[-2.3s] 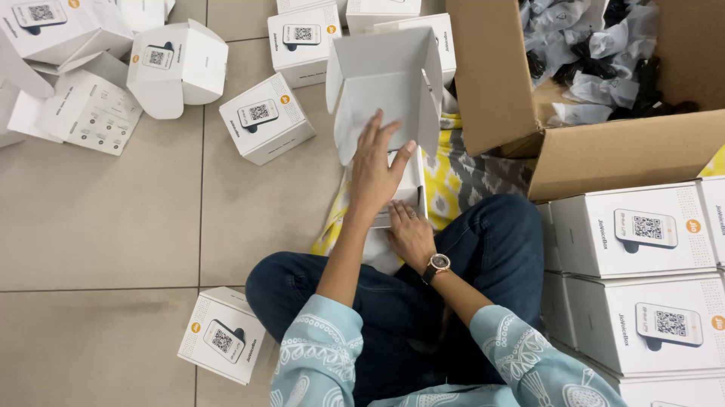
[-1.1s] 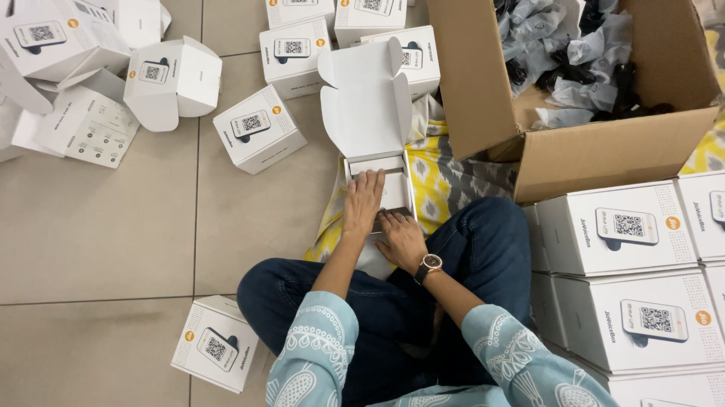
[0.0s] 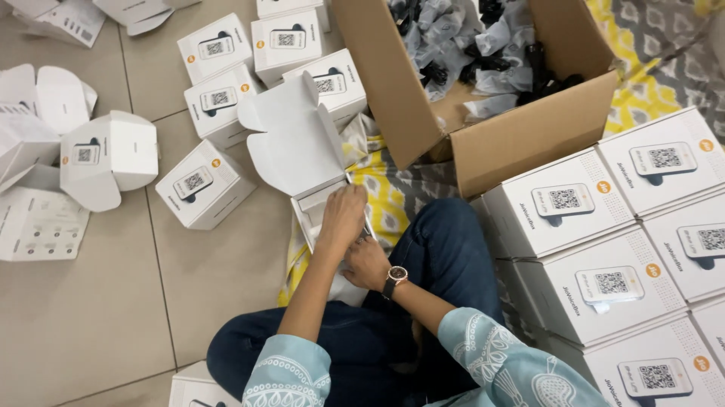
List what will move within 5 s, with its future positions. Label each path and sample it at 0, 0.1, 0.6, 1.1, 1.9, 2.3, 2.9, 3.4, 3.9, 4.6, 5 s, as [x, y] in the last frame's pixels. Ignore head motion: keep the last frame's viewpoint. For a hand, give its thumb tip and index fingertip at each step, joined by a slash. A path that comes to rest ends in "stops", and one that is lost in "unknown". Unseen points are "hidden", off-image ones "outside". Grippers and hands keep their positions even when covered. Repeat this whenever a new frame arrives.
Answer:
white JioVoiceBox box: [328, 215] [326, 223] [329, 232] stops
coiled black cable: hidden hidden hidden hidden hidden hidden hidden [325, 228] [319, 243] stops
adapter in translucent bag: hidden hidden hidden hidden hidden hidden hidden [372, 276] [392, 294] [353, 264] [359, 262]
left hand: [358, 205]/[361, 196] [400, 167]/[399, 155] [490, 133]/[450, 134] [478, 126]/[449, 133] [479, 128]/[450, 133] [475, 134]/[450, 134] [468, 139]/[444, 139] [313, 242]/[333, 228] [317, 248]/[302, 224] [352, 287]/[336, 263] [361, 293]/[346, 270]
right hand: [345, 273]/[347, 256] [348, 273]/[341, 259] [513, 64]/[514, 59] [467, 114]/[462, 110] [430, 65]/[440, 71] [427, 96]/[442, 82] [432, 67]/[444, 73] [354, 232]/[357, 232] [369, 260]/[365, 263] [359, 239]/[368, 228] [347, 266]/[349, 249]

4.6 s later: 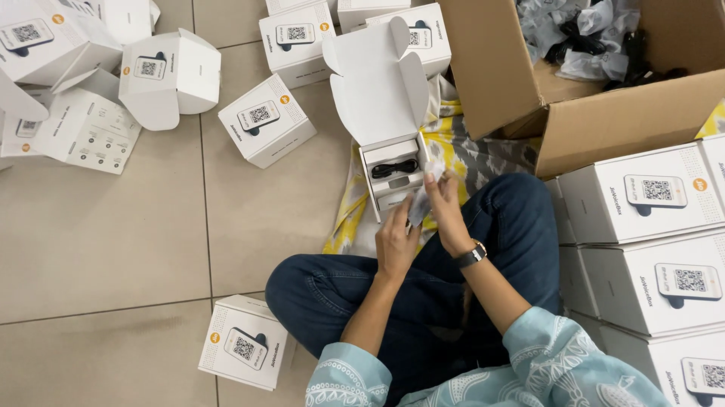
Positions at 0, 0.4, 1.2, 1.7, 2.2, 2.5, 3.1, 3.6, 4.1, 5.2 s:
adapter in translucent bag: [424, 199] [433, 196] [423, 210] [397, 203] [401, 180] [400, 179] [397, 174] [395, 171] hidden hidden
left hand: [417, 222]/[408, 194] [426, 228]/[419, 201] [421, 238]/[416, 207] [400, 216]/[381, 188] [397, 192]/[392, 168] [398, 190]/[387, 168] [394, 183]/[382, 162] [405, 188]/[394, 177] [386, 159]/[379, 161] [373, 132]/[341, 115]
right hand: [437, 174]/[443, 167] [423, 197]/[424, 183] [417, 229]/[413, 206] [413, 200]/[416, 170] [413, 207]/[416, 177] [414, 208]/[417, 177] [415, 208]/[416, 176] [410, 204]/[425, 164] [408, 197]/[430, 160] [417, 204]/[427, 164]

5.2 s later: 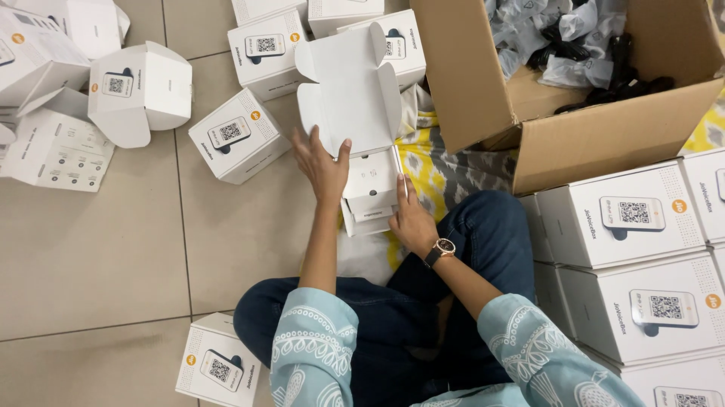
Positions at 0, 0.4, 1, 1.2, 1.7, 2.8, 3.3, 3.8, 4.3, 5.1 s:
white JioVoiceBox box: [372, 184] [376, 187] [384, 189] [382, 187] [359, 200] [372, 190] [370, 181] [367, 178] [618, 259] outside
left hand: [347, 143]/[313, 126] [363, 199]/[344, 178] [366, 209]/[349, 185] [372, 219]/[361, 199] [348, 206]/[320, 186] [379, 240]/[356, 207] [372, 231]/[345, 212] [348, 205]/[348, 202] [556, 318]/[536, 243] outside
right hand: [395, 216]/[405, 174] [393, 209]/[425, 172] [409, 206]/[413, 197] [408, 219]/[408, 209] [377, 180]/[390, 140] [379, 224]/[396, 197] [386, 223]/[408, 205] [390, 207]/[403, 188] [631, 343]/[680, 316] outside

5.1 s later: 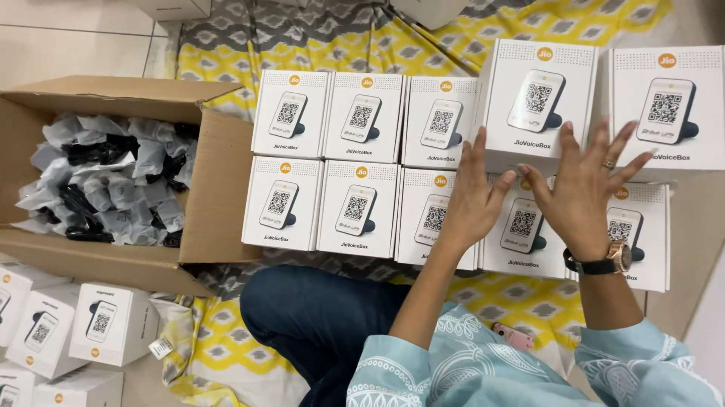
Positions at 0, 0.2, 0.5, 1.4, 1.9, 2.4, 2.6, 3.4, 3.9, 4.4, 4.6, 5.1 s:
white JioVoiceBox box: outside outside outside outside outside outside outside [198, 385] [197, 379] [192, 386] [216, 396] outside
left hand: [516, 174]/[481, 131] [522, 183]/[505, 139] [519, 186]/[507, 144] outside outside outside outside outside [231, 404]/[246, 393] outside outside outside
right hand: [520, 172]/[571, 126] [523, 170]/[572, 127] [524, 174]/[582, 140] outside outside outside outside [215, 378]/[223, 367] [208, 376]/[221, 374] [206, 372]/[219, 371] [214, 368]/[220, 359] outside

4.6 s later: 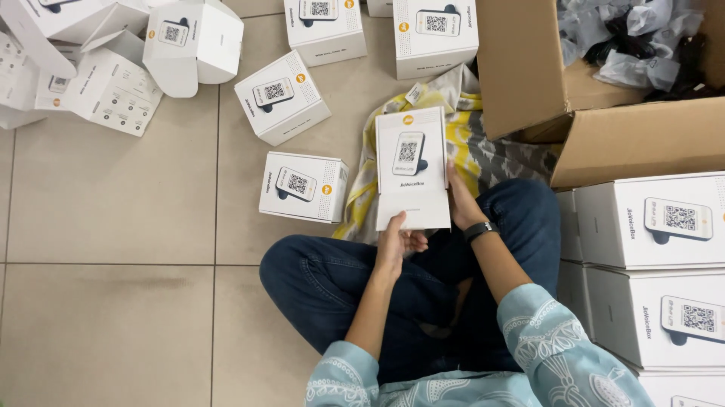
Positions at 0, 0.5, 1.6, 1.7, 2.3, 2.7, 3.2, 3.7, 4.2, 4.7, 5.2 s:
white JioVoiceBox box: [411, 167] [407, 163] [406, 153] [406, 153] [405, 153] [405, 153] [406, 153] [405, 151] stops
left hand: [401, 213]/[414, 227] [392, 196]/[404, 222] [401, 177]/[404, 121] [401, 177]/[404, 122] [397, 153]/[402, 123] [399, 166]/[402, 154] [404, 176]/[401, 177] [402, 179]/[402, 166] [561, 84]/[565, 71] [572, 80]/[560, 86] [572, 87]/[556, 95]
right hand: [446, 164]/[437, 159] [417, 255]/[418, 235] [408, 203]/[413, 197] [408, 203]/[412, 197] [408, 203]/[411, 197] [406, 202]/[410, 196] [409, 203]/[410, 195] [403, 206]/[411, 183] [424, 202]/[415, 184] [573, 45]/[573, 45] [510, 83]/[522, 80]

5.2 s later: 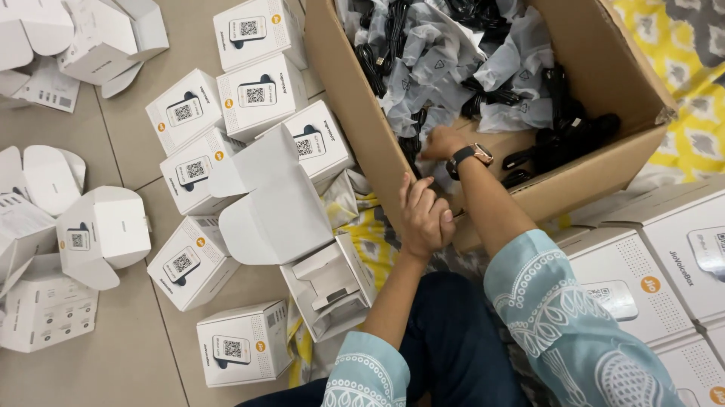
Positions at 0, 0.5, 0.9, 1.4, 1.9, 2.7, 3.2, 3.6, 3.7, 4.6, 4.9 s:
coiled black cable: hidden hidden hidden hidden hidden [356, 217] [318, 308] [321, 321] stops
adapter in translucent bag: hidden hidden hidden hidden hidden [419, 287] [380, 370] [384, 335] [377, 331] [367, 326] [369, 322]
left hand: [449, 207]/[444, 209] [447, 207]/[439, 210] [444, 210]/[438, 212] [444, 210]/[439, 214] [446, 214]/[440, 215] [355, 279]/[374, 259] [315, 323]/[287, 301] [391, 380]/[375, 347] [384, 369]/[362, 353] [353, 337]/[356, 332] [351, 335]/[354, 334]
right hand: [420, 158]/[433, 148] [413, 155]/[427, 147] [405, 151]/[423, 149] [414, 146]/[432, 140] [410, 142]/[431, 145] [383, 248]/[382, 242] [359, 325]/[351, 329] [393, 276]/[369, 289] [398, 283]/[365, 291] [350, 340]/[348, 321] [361, 329]/[355, 313]

